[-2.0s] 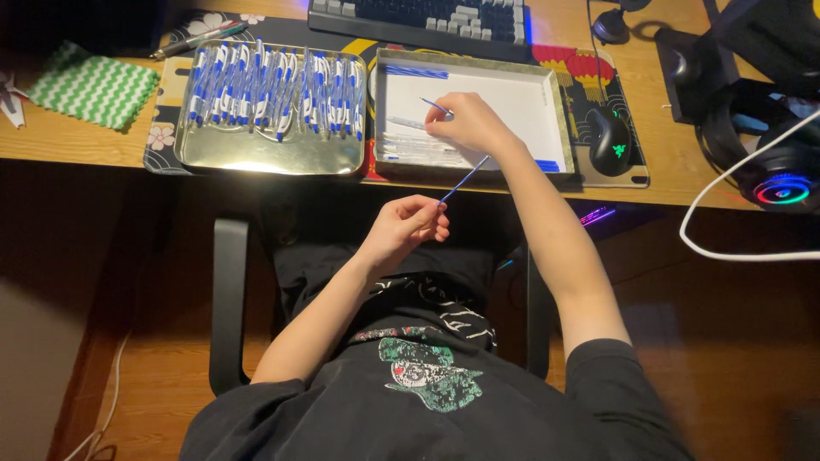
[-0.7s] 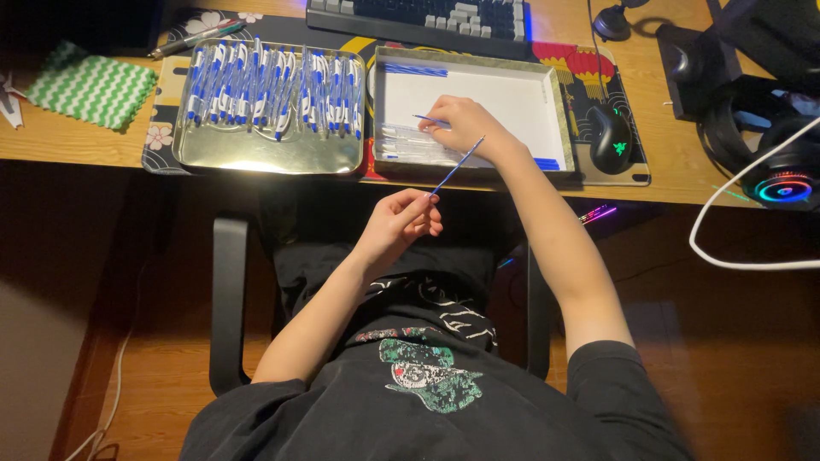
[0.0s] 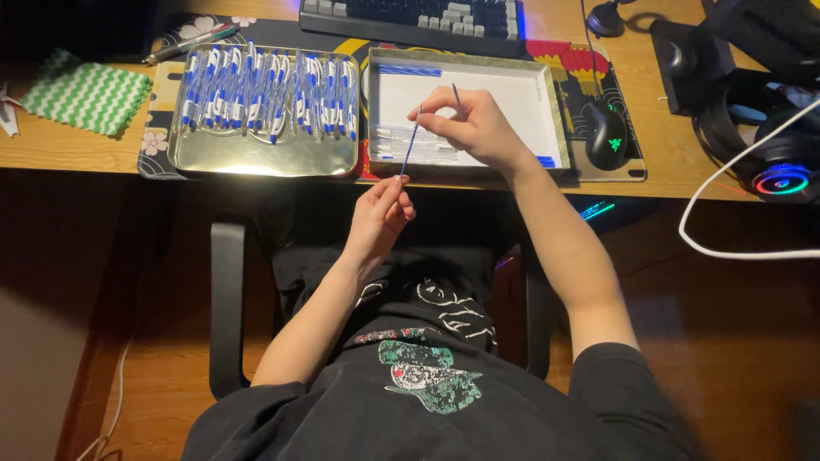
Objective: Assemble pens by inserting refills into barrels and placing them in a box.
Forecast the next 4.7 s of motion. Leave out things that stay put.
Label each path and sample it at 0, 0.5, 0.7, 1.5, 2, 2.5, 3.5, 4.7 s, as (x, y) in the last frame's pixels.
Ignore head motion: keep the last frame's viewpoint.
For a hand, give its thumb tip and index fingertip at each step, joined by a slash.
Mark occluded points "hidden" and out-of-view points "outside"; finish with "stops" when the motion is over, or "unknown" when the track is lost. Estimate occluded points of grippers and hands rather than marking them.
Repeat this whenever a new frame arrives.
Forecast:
thin blue pen refill: (457, 99) (536, 59) (542, 55) (546, 54) (473, 86) (433, 90) (429, 98) (497, 155)
thin blue pen refill: (411, 145) (434, 149) (432, 147) (433, 147) (411, 139) (425, 86) (407, 76) (409, 73)
left hand: (402, 182)/(408, 181) (412, 186)/(420, 189) (409, 185)/(417, 187) (410, 185)/(418, 188) (400, 182)/(409, 179) (413, 192)/(428, 189) (417, 197)/(430, 201) (302, 133)/(294, 131)
right hand: (420, 119)/(417, 122) (539, 80)/(541, 88) (535, 78)/(543, 79) (541, 54)/(536, 80) (455, 79)/(446, 95) (419, 92)/(412, 85) (443, 98)/(423, 88) (488, 159)/(474, 145)

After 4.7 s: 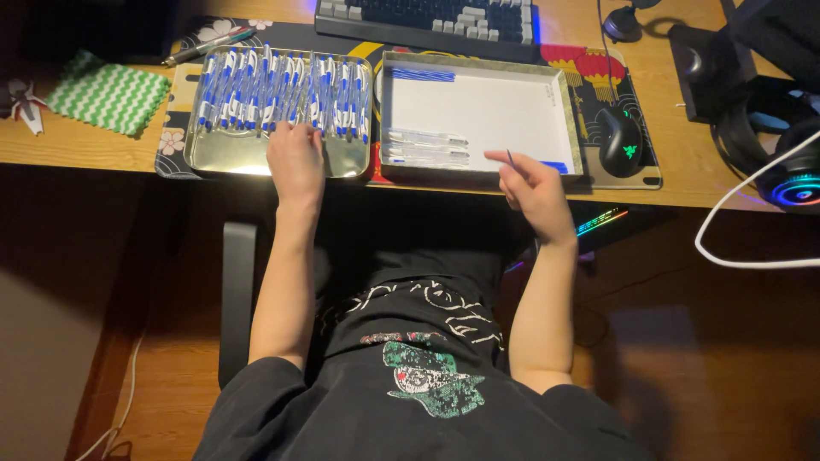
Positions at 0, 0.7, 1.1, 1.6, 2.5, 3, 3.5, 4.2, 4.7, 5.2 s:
thin blue pen refill: (511, 161) (513, 185) (514, 187) (531, 171) (506, 194) (495, 205) (467, 219) (497, 197) (489, 209) (521, 212)
clear pen barrel with white clip: hidden (313, 98) (332, 137) (463, 217) (451, 208) (439, 211) (430, 196) (434, 211) (445, 209) (457, 218)
blue pen plunger: hidden hidden hidden hidden hidden hidden hidden hidden (454, 203) (477, 202)
left hand: (316, 136)/(309, 134) (318, 127)/(312, 119) (309, 148)/(306, 145) (450, 216)/(448, 210) (450, 211)/(453, 200) (435, 198)/(433, 181) (421, 186)/(416, 175) (438, 204)/(433, 190) (451, 216)/(447, 202) (457, 226)/(460, 218)
right hand: (503, 166)/(488, 151) (505, 189)/(491, 179) (511, 171)/(490, 171) (518, 174)/(495, 173) (505, 182)/(477, 180) (490, 195)/(466, 196) (447, 210)/(437, 204) (490, 189)/(469, 182) (446, 209)/(449, 201) (484, 196)/(480, 192)

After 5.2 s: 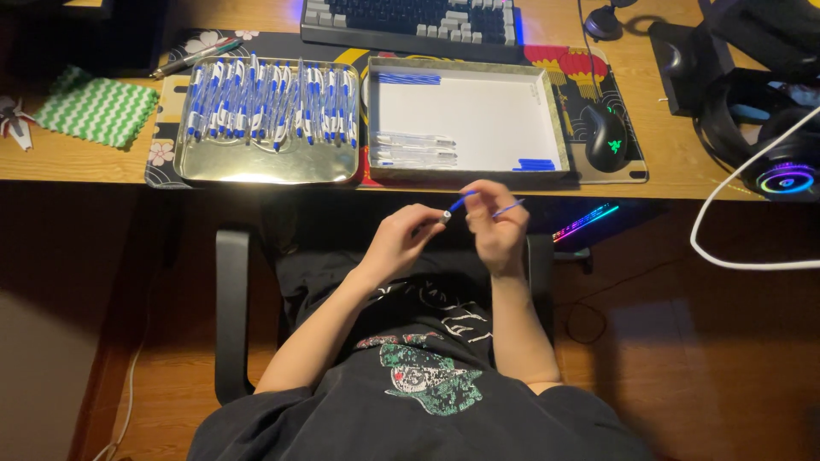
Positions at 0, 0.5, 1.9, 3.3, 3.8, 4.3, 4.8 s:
thin blue pen refill: (505, 210) hidden (459, 211) (489, 60) (444, 83) (421, 96) (401, 106)
clear pen barrel with white clip: (443, 218) (450, 221) (441, 207) (464, 97) (442, 93) (412, 116) (404, 137)
blue pen plunger: (460, 201) hidden (533, 158) stops
left hand: (444, 226)/(447, 218) (448, 232)/(452, 220) (408, 192)/(409, 204) (430, 211)/(434, 218) stops
right hand: (468, 195)/(465, 192) (536, 133)/(538, 129) (433, 217)/(427, 198) (459, 68)/(440, 76) (436, 98)/(432, 102) (412, 111)/(414, 115) (397, 132)/(397, 134)

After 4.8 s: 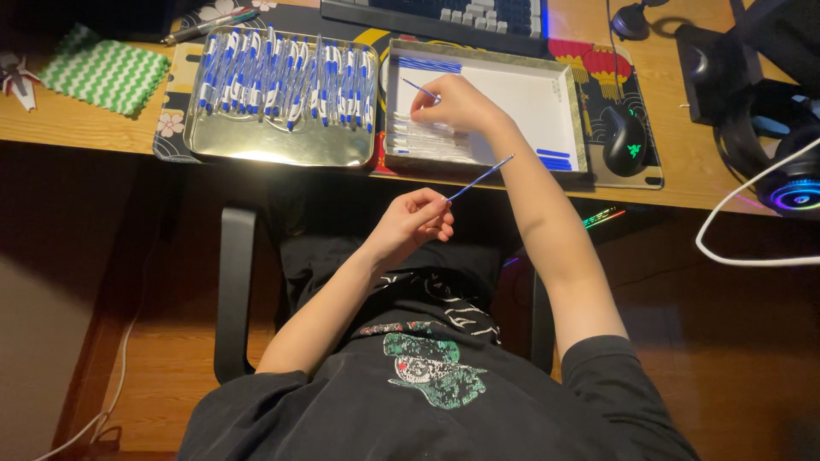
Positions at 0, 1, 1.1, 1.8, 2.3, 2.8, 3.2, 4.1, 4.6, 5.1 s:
thin blue pen refill: (423, 91) (524, 85) (546, 67) (560, 66) (567, 66) (494, 108) (435, 112) (429, 88) (427, 89) (525, 155)
thin blue pen refill: (479, 178) (456, 151) (450, 151) (457, 153) (456, 152) (430, 139) (412, 105) (424, 72) (424, 70) (431, 68)
left hand: (446, 203)/(446, 210) (428, 185)/(433, 190) (427, 185)/(432, 189) (430, 187)/(433, 192) (429, 186)/(434, 191) (417, 179)/(422, 183) (408, 173)/(422, 177) (410, 175)/(421, 185) (413, 176)/(422, 188) (366, 109)/(371, 107)
right hand: (416, 117)/(416, 120) (487, 117)/(491, 114) (513, 95)/(513, 88) (568, 99)/(574, 92) (567, 81)/(562, 98) (468, 106)/(459, 112) (418, 113)/(412, 108) (447, 94)/(456, 95) (447, 94)/(428, 77) (524, 131)/(493, 132)

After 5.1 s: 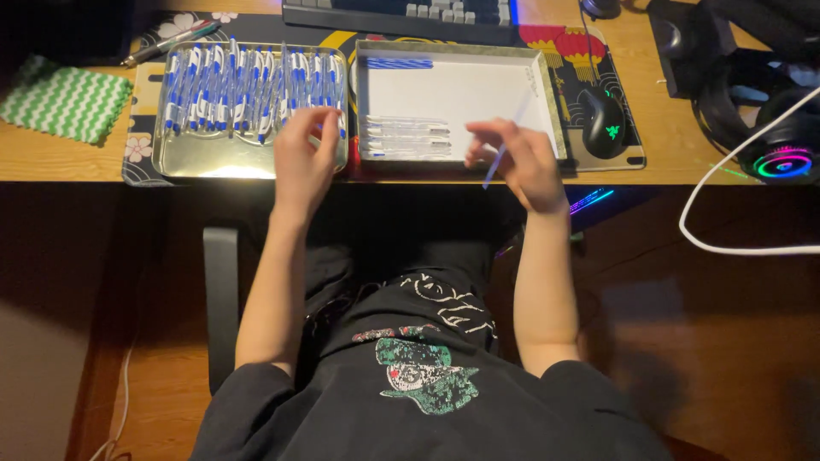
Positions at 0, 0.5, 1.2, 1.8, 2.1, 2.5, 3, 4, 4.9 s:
thin blue pen refill: (502, 149) (525, 176) (490, 177) (473, 178) (452, 202) (447, 206) (433, 213) (479, 180) (544, 185)
clear pen barrel with white clip: hidden (309, 88) (340, 189) (369, 187) (405, 193) (407, 190) (394, 181) (413, 201) (437, 206)
blue pen plunger: hidden hidden hidden hidden hidden hidden hidden (408, 179) (500, 170)
left hand: (338, 115)/(343, 112) (302, 102)/(303, 100) (337, 163)/(307, 130) (368, 169)/(376, 153) (395, 179)/(391, 164) (391, 175)/(385, 162) (382, 175)/(374, 162) (420, 199)/(415, 184) (438, 218)/(440, 206)
right hand: (499, 124)/(468, 127) (532, 152)/(496, 157) (489, 166)/(463, 172) (472, 169)/(447, 173) (435, 196)/(418, 187) (430, 198)/(414, 187) (418, 206)/(409, 193) (463, 179)/(440, 172) (494, 164)/(494, 160)

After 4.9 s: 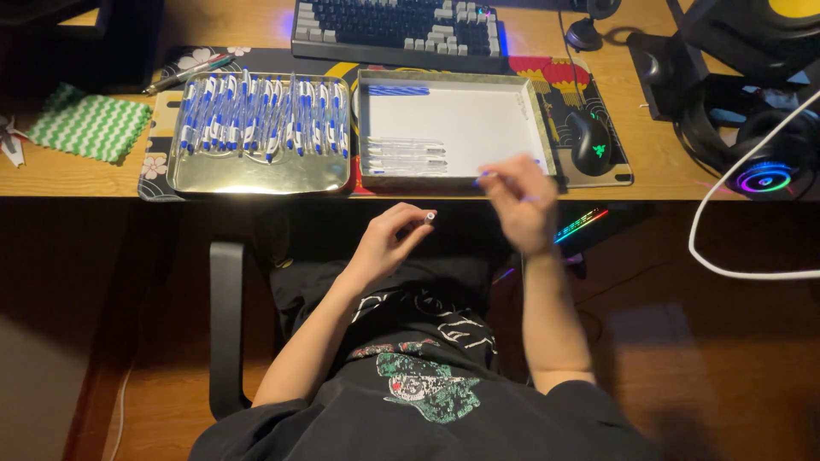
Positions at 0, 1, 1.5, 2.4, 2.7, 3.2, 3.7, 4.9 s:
thin blue pen refill: (528, 195) (526, 149) (529, 151) (516, 155) (511, 156) (619, 89) (458, 122) (459, 131)
clear pen barrel with white clip: (429, 218) (429, 213) (416, 219) (425, 193) (451, 185) (536, 99) (412, 144) (400, 142)
blue pen plunger: (484, 179) (517, 160) stops
thin blue pen refill: hidden hidden hidden hidden hidden (445, 193) (457, 209) (417, 169)
left hand: (431, 229)/(432, 218) (428, 225)/(431, 214) (414, 212)/(414, 185) (383, 187)/(385, 182) (414, 209)/(418, 203) (422, 218)/(430, 220) (430, 229)/(436, 227) (406, 204)/(413, 203)
right hand: (480, 177)/(480, 172) (516, 154)/(521, 161) (501, 146)/(503, 153) (461, 206)/(449, 185) (469, 178)/(468, 162) (555, 83)/(543, 78) (437, 151)/(433, 135) (421, 149)/(419, 137)

